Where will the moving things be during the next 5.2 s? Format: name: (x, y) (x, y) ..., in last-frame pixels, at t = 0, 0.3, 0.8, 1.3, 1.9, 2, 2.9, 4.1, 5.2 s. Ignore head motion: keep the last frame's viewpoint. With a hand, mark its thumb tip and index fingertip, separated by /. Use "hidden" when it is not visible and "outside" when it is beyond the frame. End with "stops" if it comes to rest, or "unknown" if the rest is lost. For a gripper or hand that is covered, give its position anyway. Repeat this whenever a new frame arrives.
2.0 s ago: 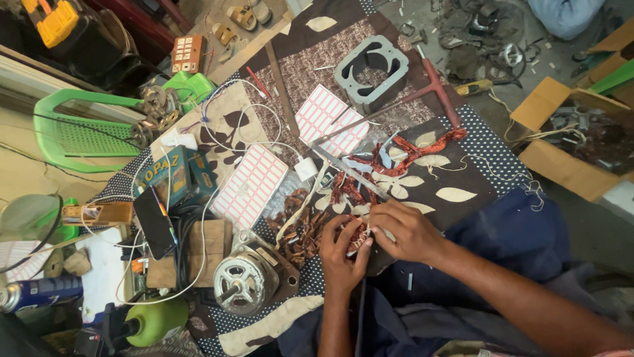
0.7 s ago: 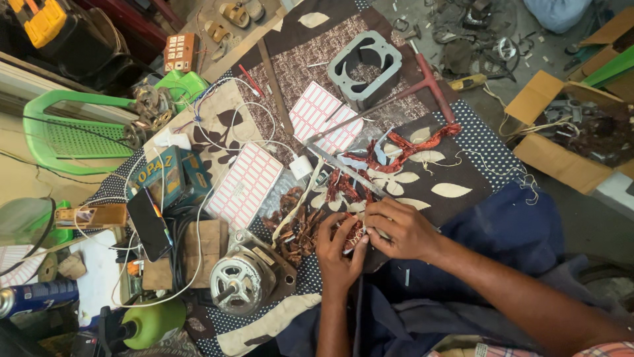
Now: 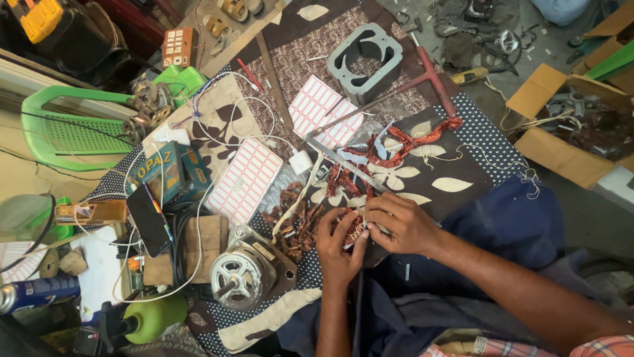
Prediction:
right hand: (369, 225)/(367, 217) (369, 225)/(367, 216) (379, 224)/(373, 194) (372, 218)/(370, 206) (369, 227)/(363, 216) (368, 225)/(367, 216) (368, 215)/(370, 209) (376, 223)/(366, 214) (373, 224)/(370, 217)

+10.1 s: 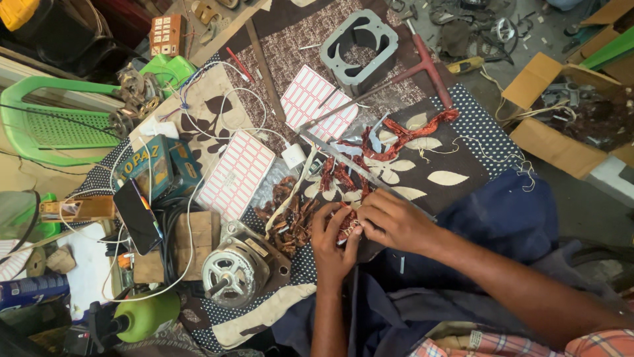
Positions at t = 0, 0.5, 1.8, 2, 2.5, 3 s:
copper wire coil tied with white string: (349, 224) (348, 223) (353, 227) (356, 230) (361, 233) (351, 232)
left hand: (359, 226)/(347, 208) (358, 226)/(346, 208) (363, 232)/(354, 213) (367, 238)/(360, 219) (359, 243)/(353, 222) (328, 238)/(331, 219)
right hand: (362, 225)/(361, 216) (365, 225)/(360, 215) (366, 216)/(365, 212) (367, 216)/(367, 216) (366, 226)/(368, 229) (358, 222)/(357, 228)

